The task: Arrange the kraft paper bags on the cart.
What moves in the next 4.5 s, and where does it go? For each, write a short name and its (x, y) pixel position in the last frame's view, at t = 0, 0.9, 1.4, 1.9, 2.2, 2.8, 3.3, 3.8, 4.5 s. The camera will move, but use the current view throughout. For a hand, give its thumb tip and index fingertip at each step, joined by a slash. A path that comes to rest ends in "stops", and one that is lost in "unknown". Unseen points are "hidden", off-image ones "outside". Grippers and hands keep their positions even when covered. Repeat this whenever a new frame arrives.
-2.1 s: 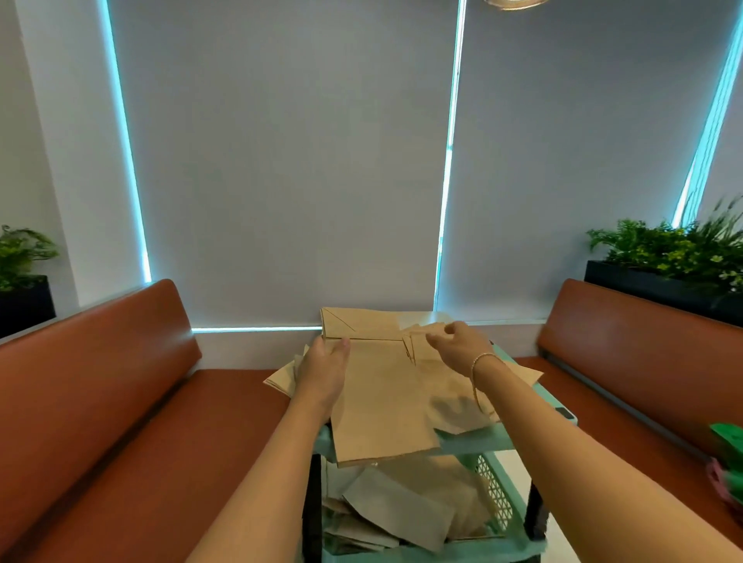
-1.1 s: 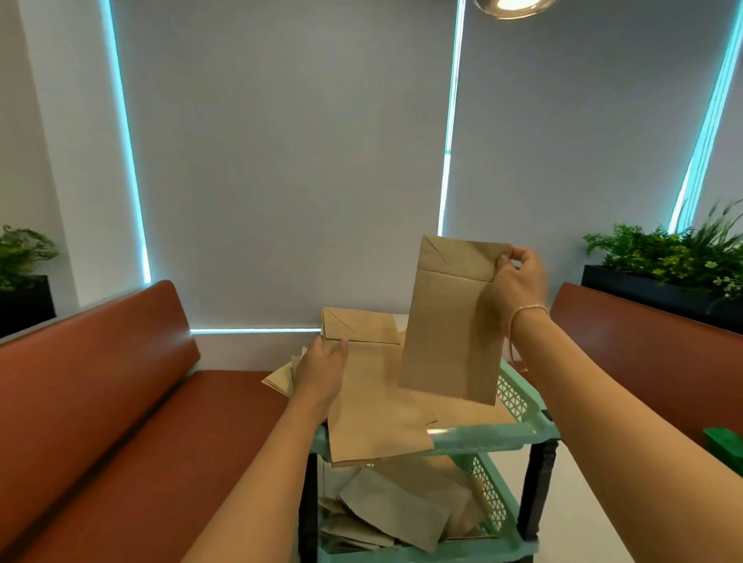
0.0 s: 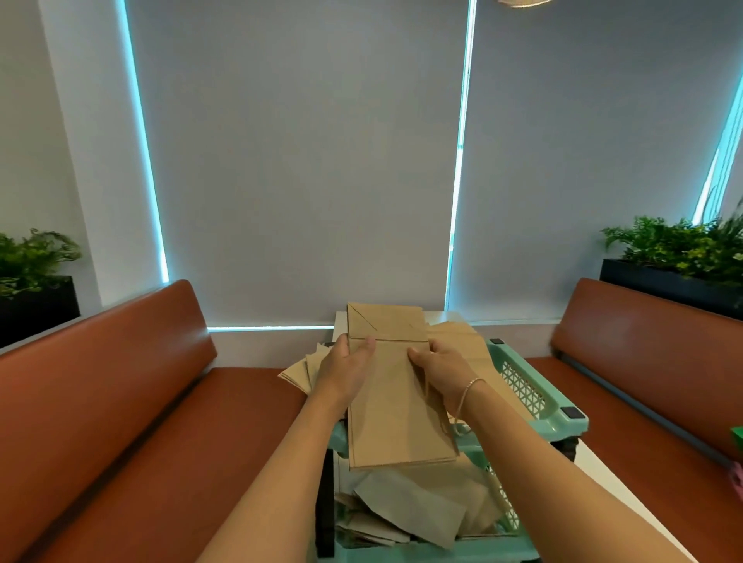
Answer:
stack of kraft paper bags: (395, 383) (434, 379) (456, 377) (448, 376) (456, 398) (457, 377) (453, 369) (445, 378) (448, 381)
kraft paper bag: hidden (358, 372) (368, 377) (370, 298) (437, 339) (455, 352) (452, 362) (445, 376) hidden
kraft paper bag: hidden hidden hidden hidden hidden hidden (342, 366) (342, 366) (370, 376)
left hand: (374, 332)/(371, 335) (356, 375)/(321, 352) (351, 349)/(339, 343) (328, 310)/(316, 305) (377, 343)/(369, 333) (416, 337)/(389, 322) (441, 364)/(425, 337) (428, 337)/(424, 332) (353, 382)/(324, 348)
right hand: (408, 351)/(402, 347) (457, 354)/(455, 344) (486, 348)/(485, 342) (489, 346)/(487, 339) (495, 326)/(481, 330) (504, 318)/(492, 321) (481, 336)/(474, 326) (463, 350)/(458, 336) (473, 356)/(462, 346)

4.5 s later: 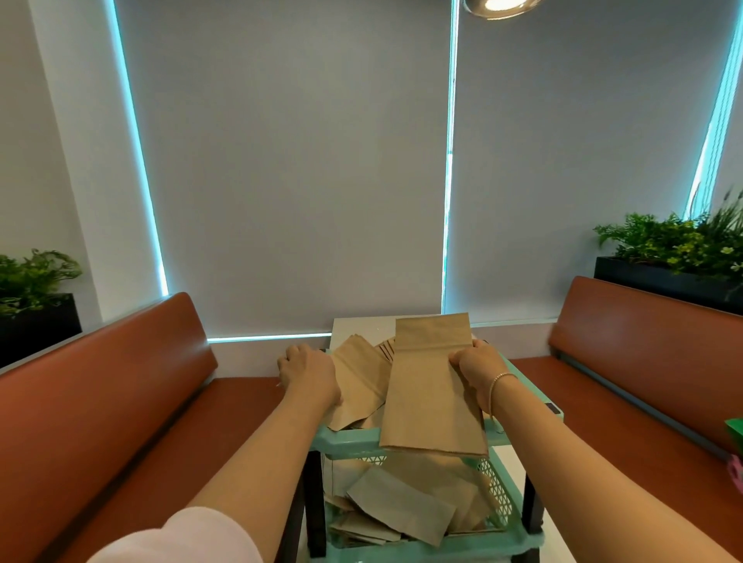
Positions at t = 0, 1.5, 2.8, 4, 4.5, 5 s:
stack of kraft paper bags: (432, 383) (458, 391) (435, 384) (440, 394) (446, 396) (432, 393)
kraft paper bag: (354, 381) (434, 365) hidden hidden hidden hidden
kraft paper bag: hidden (326, 377) (337, 387) (394, 348) (446, 375) (433, 391)
left hand: (340, 387)/(313, 356) (412, 380)/(395, 356) (379, 351)/(356, 334) (343, 345)/(345, 348) (402, 374)/(402, 376) (420, 363)/(404, 348)
right hand: (455, 358)/(444, 349) (485, 354)/(480, 353) (458, 343)/(454, 345) (474, 354)/(464, 361) (491, 335)/(482, 354) (445, 354)/(442, 353)

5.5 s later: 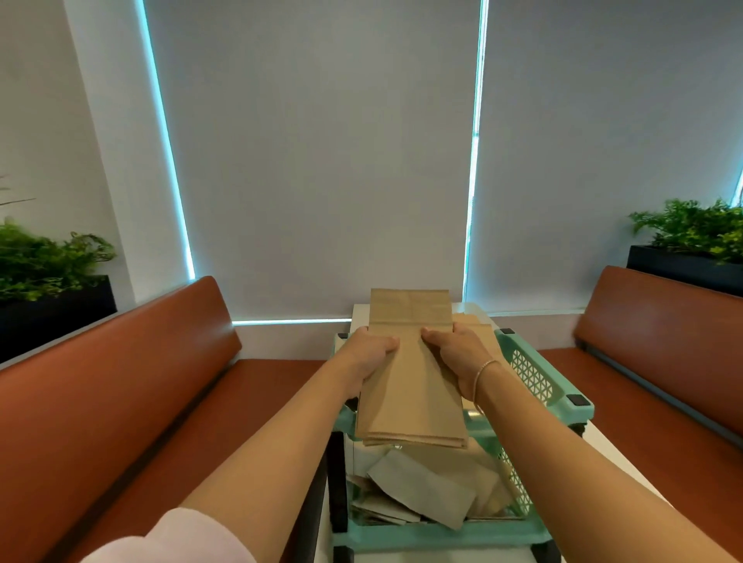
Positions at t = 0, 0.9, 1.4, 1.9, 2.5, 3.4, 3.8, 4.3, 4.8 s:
stack of kraft paper bags: (411, 366) (366, 317) (344, 314) (318, 310) (369, 336) (373, 357) (360, 334) (319, 313) (321, 322)
pair of kraft paper bags: hidden (396, 391) (363, 387) (390, 335) (460, 266) (390, 353) hidden hidden hidden
kraft paper bag: hidden hidden hidden (366, 394) (366, 394) (366, 394) (366, 394) (334, 385) (351, 363)
left hand: (398, 335)/(391, 335) (353, 313)/(338, 302) (331, 313)/(317, 306) (306, 309)/(291, 302) (356, 329)/(342, 313) (350, 311)/(360, 313) (334, 328)/(333, 324) (295, 301)/(284, 302) (294, 315)/(290, 308)
right hand: (421, 329)/(420, 328) (432, 307)/(417, 324) (360, 401)/(356, 367) (397, 344)/(389, 339) (502, 218)/(497, 219) (409, 309)/(412, 319) (420, 309)/(401, 327) (353, 400)/(351, 381) (376, 388)/(374, 382)

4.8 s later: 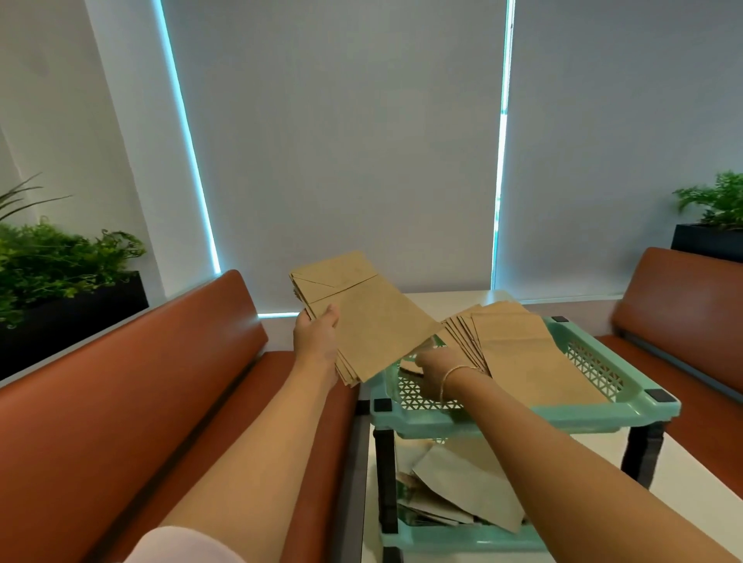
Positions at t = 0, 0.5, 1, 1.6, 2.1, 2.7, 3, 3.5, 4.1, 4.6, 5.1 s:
stack of kraft paper bags: (361, 313) (380, 319) (441, 332) (452, 340) (431, 353) (433, 351) (431, 352) (430, 352) (417, 358) (432, 354) (430, 355)
kraft paper bag: (418, 360) (510, 261) (494, 304) (476, 333) hidden hidden hidden hidden hidden hidden hidden
kraft paper bag: (531, 358) (531, 358) (531, 358) (531, 358) (531, 358) (542, 353) (542, 352) (553, 301) (461, 343) hidden hidden
pair of kraft paper bags: hidden hidden hidden hidden hidden hidden hidden hidden (544, 355) (502, 341) (499, 337)
left hand: (332, 306)/(328, 300) (354, 301)/(349, 291) (432, 298)/(436, 287) (432, 319)/(425, 313) (403, 333)/(398, 318) (403, 335)/(404, 320) (403, 335)/(401, 317) (400, 336)/(398, 318) (394, 315)/(396, 320) (408, 331)/(393, 326) (408, 332)/(393, 325)
right hand: (422, 382)/(417, 376) (516, 211)/(519, 196) (494, 257)/(495, 256) (458, 280)/(468, 278) (505, 381)/(530, 371) (532, 375)/(563, 354) (529, 380)/(563, 354) (568, 285)/(569, 295) (450, 335)/(461, 333) (485, 374)/(528, 353) (517, 366)/(550, 338)

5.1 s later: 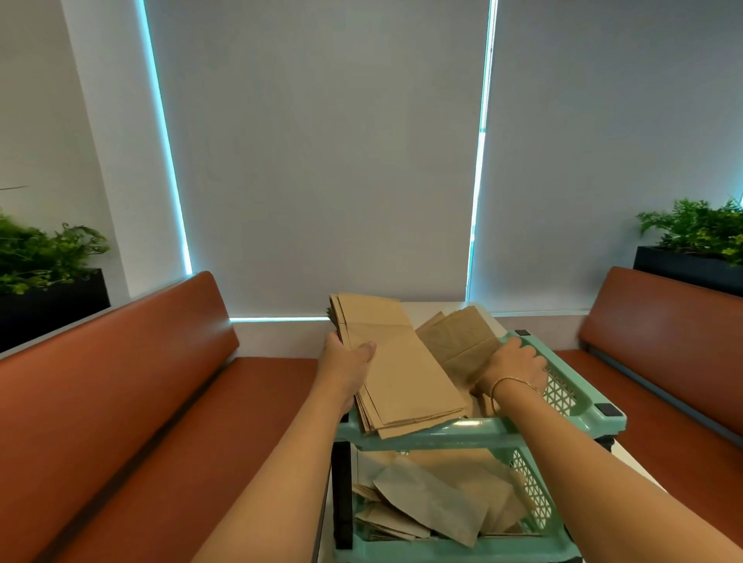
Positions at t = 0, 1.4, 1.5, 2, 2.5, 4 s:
stack of kraft paper bags: (394, 364) (390, 365) (382, 369) (376, 372) (381, 368) (392, 360)
pair of kraft paper bags: (462, 348) (471, 271) (453, 298) (420, 351) (405, 353) hidden
kraft paper bag: hidden (502, 385) (502, 385) (502, 385) (502, 385) (468, 355)
left hand: (373, 342)/(358, 334) (366, 337)/(356, 334) (365, 330)/(351, 331) (364, 331)/(352, 333) (362, 324)/(361, 328) (373, 343)/(363, 324)
right hand: (480, 378)/(512, 350) (483, 275)/(503, 270) (466, 304)/(472, 299) (439, 346)/(447, 342) (421, 342)/(428, 338) (499, 339)/(506, 339)

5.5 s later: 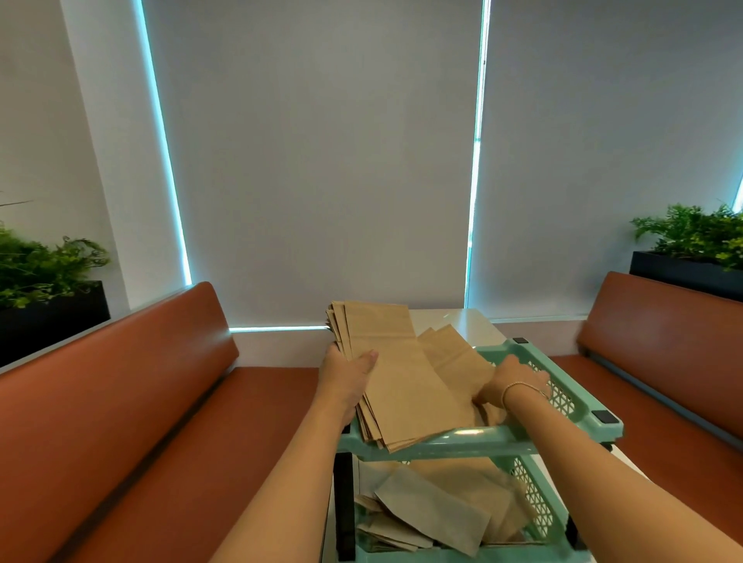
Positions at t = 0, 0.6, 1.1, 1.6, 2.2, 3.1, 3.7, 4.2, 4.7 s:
stack of kraft paper bags: (392, 375) (393, 376) (382, 378) (397, 374) (397, 374) (388, 372) (392, 310) (453, 323) (462, 372)
kraft paper bag: (464, 374) (468, 336) (420, 346) hidden hidden hidden hidden hidden hidden
kraft paper bag: hidden (497, 414) (497, 414) (497, 414) (458, 373) (434, 336) hidden hidden hidden
left hand: (374, 351)/(363, 343) (374, 351)/(363, 343) (371, 335)/(363, 338) (377, 351)/(363, 344) (376, 353)/(361, 345) (367, 338)/(358, 335) (374, 302)/(353, 303) (410, 332)/(378, 308) (429, 366)/(387, 323)
right hand: (474, 392)/(505, 370) (504, 337)/(500, 334) (448, 356)/(442, 355) (459, 385)/(484, 378) (490, 369)/(483, 368) (466, 359)/(466, 353) (453, 345)/(455, 356) (497, 344)/(504, 322) (495, 369)/(511, 336)

